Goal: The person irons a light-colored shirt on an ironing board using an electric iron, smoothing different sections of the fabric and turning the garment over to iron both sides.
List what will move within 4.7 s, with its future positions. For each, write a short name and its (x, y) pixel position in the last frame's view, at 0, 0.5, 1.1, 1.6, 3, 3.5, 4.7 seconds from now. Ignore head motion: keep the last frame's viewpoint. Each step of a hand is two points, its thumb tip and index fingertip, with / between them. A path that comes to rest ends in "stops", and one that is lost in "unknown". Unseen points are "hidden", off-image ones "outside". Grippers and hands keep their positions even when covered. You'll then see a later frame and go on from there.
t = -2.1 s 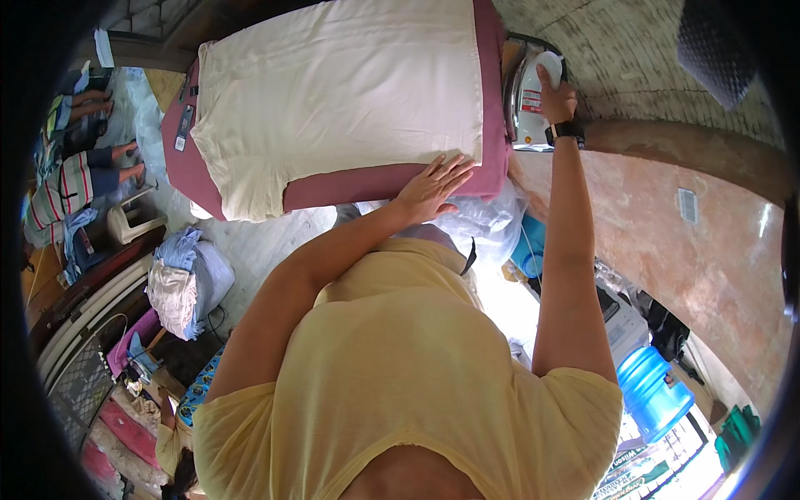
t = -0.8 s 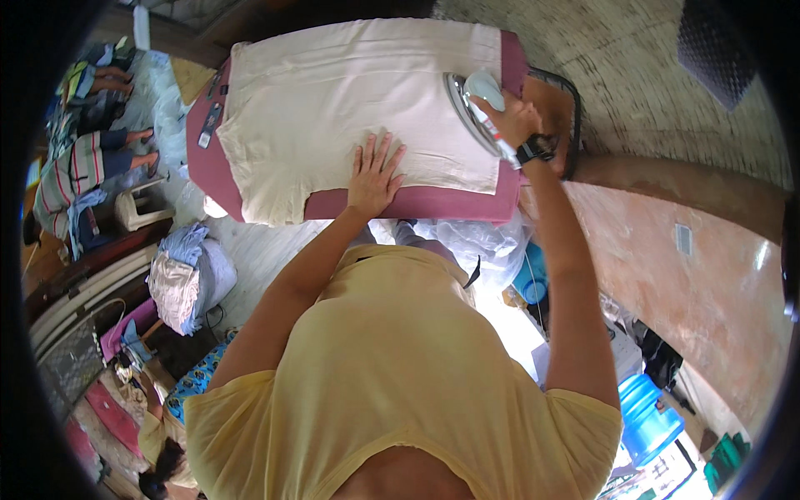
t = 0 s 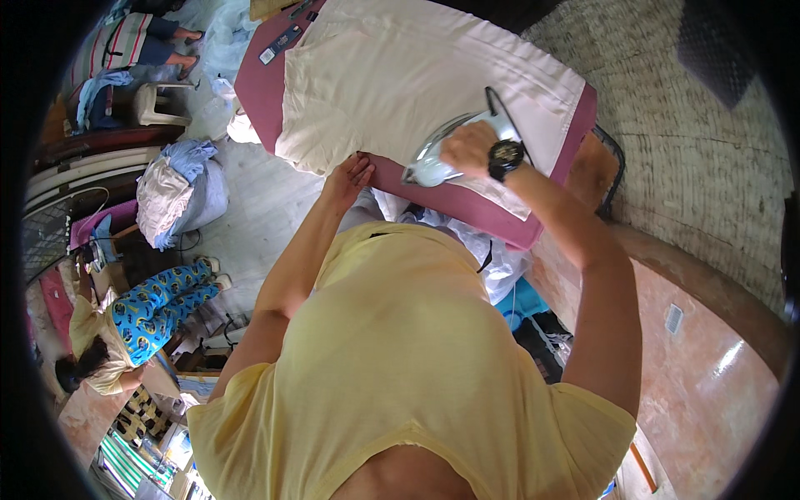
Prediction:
white and light blue electric iron: (460, 150) (488, 160) (486, 145) (421, 153) (333, 70) (328, 74) (289, 72)
cream short-sleeved shirt: (419, 94) (419, 96) (421, 94) (425, 98) (422, 75) (441, 107) (428, 92)
left hand: (352, 156)/(360, 155) (369, 141)/(372, 141) (342, 137)/(347, 140) (325, 162)/(328, 166) (292, 63)/(290, 47) (295, 56)/(290, 56) (286, 104)/(283, 100)
right hand: (446, 155)/(460, 158) (479, 165)/(491, 165) (469, 141)/(489, 141) (399, 163)/(421, 150) (305, 61)/(338, 61) (304, 68)/(334, 61) (261, 75)/(294, 62)

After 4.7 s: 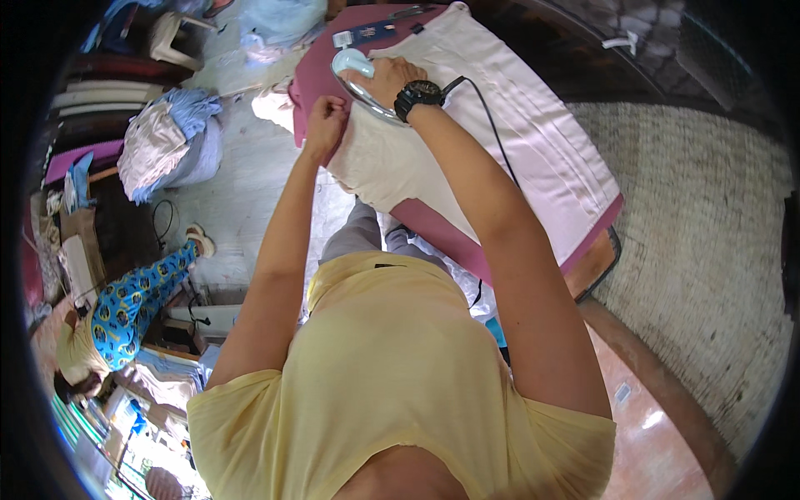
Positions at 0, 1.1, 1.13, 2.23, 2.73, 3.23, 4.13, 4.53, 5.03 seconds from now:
white and light blue electric iron: (376, 86) (489, 181) (468, 166) (518, 179) (497, 141) (568, 218) (409, 99) (370, 86) (447, 166)
cream short-sleeved shirt: (481, 144) (488, 148) (490, 143) (476, 148) (471, 162) (482, 149) (463, 163) (448, 161) (473, 141)
left hand: (345, 109)/(343, 102) (355, 100)/(367, 74) (356, 100)/(367, 73) (352, 99)/(366, 75) (352, 96)/(366, 74) (355, 94)/(369, 73) (352, 76)/(356, 57) (342, 111)/(340, 112) (359, 96)/(347, 102)
right hand: (347, 78)/(381, 74) (486, 168)/(485, 180) (470, 156)/(470, 168) (525, 176)/(524, 179) (507, 126)/(502, 133) (583, 206)/(577, 213) (391, 87)/(424, 82) (344, 87)/(379, 74) (429, 162)/(453, 164)

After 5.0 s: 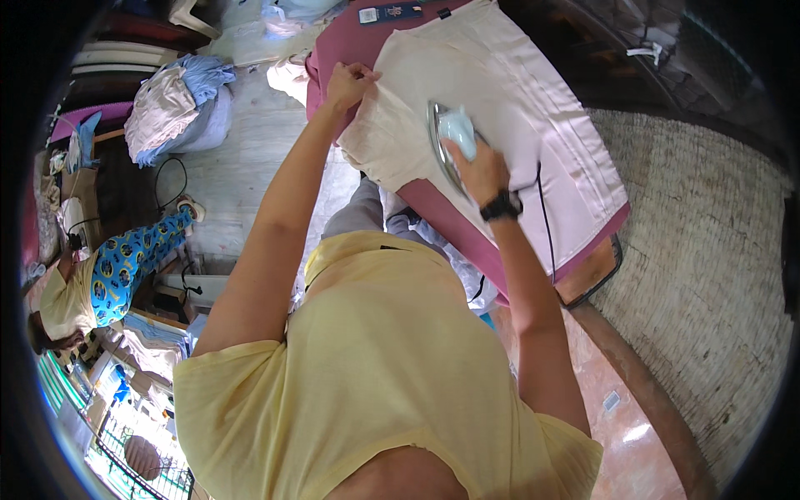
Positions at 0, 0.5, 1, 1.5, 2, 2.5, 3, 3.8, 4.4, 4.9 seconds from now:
white and light blue electric iron: (460, 151) (453, 181) (439, 84) (468, 92) (445, 76) (572, 222) (510, 194) (533, 239) (558, 271) (552, 268)
cream short-sleeved shirt: (488, 131) (490, 138) (476, 152) (479, 156) (478, 153) (483, 136) (479, 124) (496, 136) stops
left hand: (378, 74)/(365, 78) (374, 72)/(363, 76) (374, 68)/(366, 78) (382, 67)/(369, 66) (372, 57)/(369, 64) (374, 69)/(357, 65) (365, 64)/(351, 62) (481, 180)/(501, 168) (481, 178)/(500, 166) (474, 177)/(496, 165)
right hand: (442, 145)/(466, 150) (441, 171)/(452, 181) (418, 70)/(438, 73) (453, 81)/(474, 87) (448, 49)/(451, 75) (588, 213)/(585, 221) (518, 181)/(512, 186) (524, 237)/(524, 242) (573, 259)/(560, 272) (564, 264)/(564, 270)

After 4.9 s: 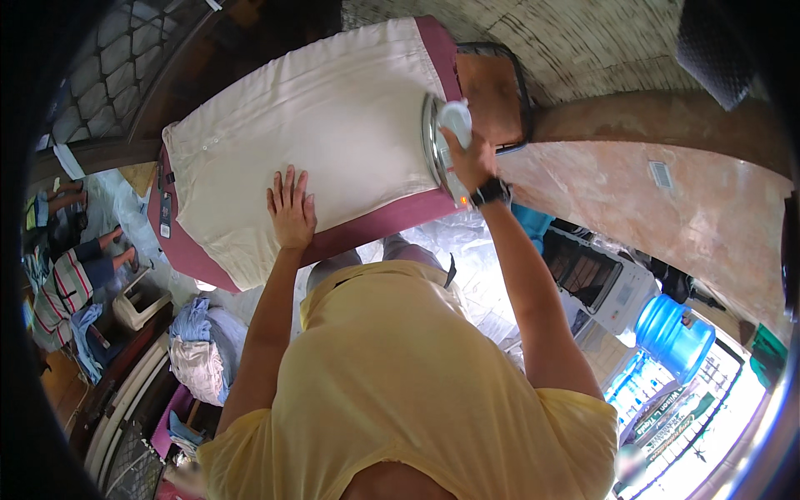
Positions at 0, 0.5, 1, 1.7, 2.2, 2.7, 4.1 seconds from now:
white and light blue electric iron: (449, 147) (458, 114) (504, 100) (503, 109) stops
cream short-sleeved shirt: (306, 137) (306, 137) (309, 135) (313, 126) (329, 158) (330, 177) (330, 177)
left hand: (309, 196)/(305, 172) (304, 198)/(294, 174) (221, 256)/(201, 263) (223, 253)/(228, 258) (253, 328)/(261, 333) (261, 323)/(254, 323) (305, 68)/(304, 56)
right hand: (444, 134)/(461, 132) (451, 92)/(473, 105) (490, 66)/(506, 77) (459, 141)/(467, 144) (503, 218)/(512, 218) (484, 223)/(489, 216) (449, 107)/(459, 98)

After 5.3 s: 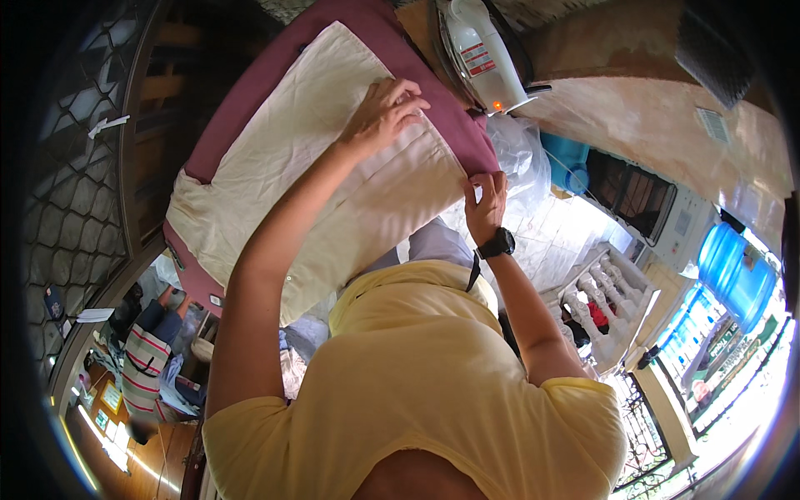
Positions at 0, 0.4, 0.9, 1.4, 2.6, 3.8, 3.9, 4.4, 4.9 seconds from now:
white and light blue electric iron: (480, 56) (480, 56) (480, 56) (480, 52) (357, 47) (377, 44) (371, 63) (314, 85) (235, 155)
cream short-sleeved shirt: (319, 175) (313, 172) (314, 172) (329, 182) (329, 182) (329, 182) (321, 183) (319, 184) (325, 192)
left hand: (415, 115)/(422, 100) (443, 153)/(448, 142) (446, 151)/(449, 145) (377, 73)/(370, 51) (320, 94)/(315, 79) (269, 101)/(261, 88) (255, 124)/(244, 115) (224, 168)/(214, 172) (212, 174)/(202, 176)
right hand: (466, 182)/(476, 181) (462, 180)/(469, 175) (465, 172)/(472, 170) (467, 20)/(480, 19) (313, 34)/(363, 24) (335, 18)/(382, 22) (335, 35)/(377, 39) (282, 70)/(313, 67) (201, 148)/(231, 135)

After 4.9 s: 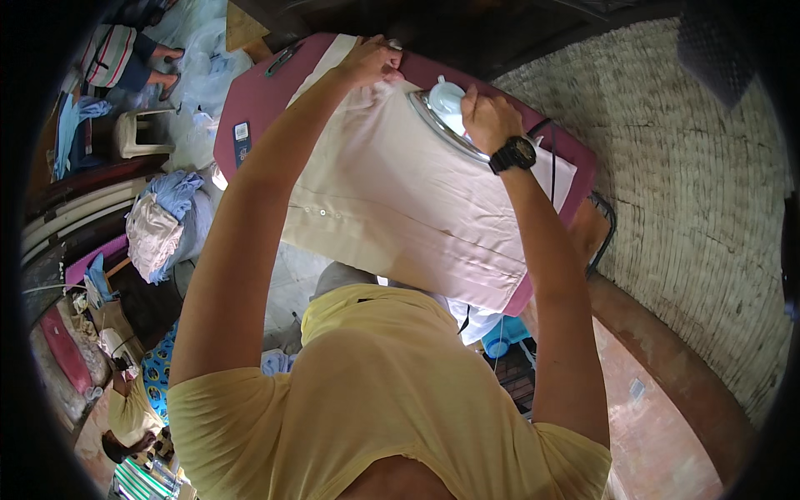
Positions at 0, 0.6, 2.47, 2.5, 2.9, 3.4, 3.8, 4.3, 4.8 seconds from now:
white and light blue electric iron: (456, 120) (474, 136) (497, 183) (522, 200) (371, 169) (563, 247) (511, 225) (519, 232) (509, 229)
cream short-sleeved shirt: (406, 194) (408, 187) (405, 180) (406, 180) (426, 182) (409, 174) (406, 175) stops
left hand: (396, 79)/(390, 67) (395, 76)/(391, 66) (292, 128)/(294, 121) (292, 128)/(295, 120) (285, 128)/(293, 118) (286, 125)/(293, 118) (283, 123)/(289, 110) stops
right hand: (469, 89)/(473, 111) (494, 123)/(496, 127) (502, 173)/(505, 180) (522, 183)/(523, 192) (353, 169)/(359, 170) (577, 232)/(576, 245) (513, 220)/(515, 224) (520, 230)/(521, 232) (509, 229)/(510, 231)

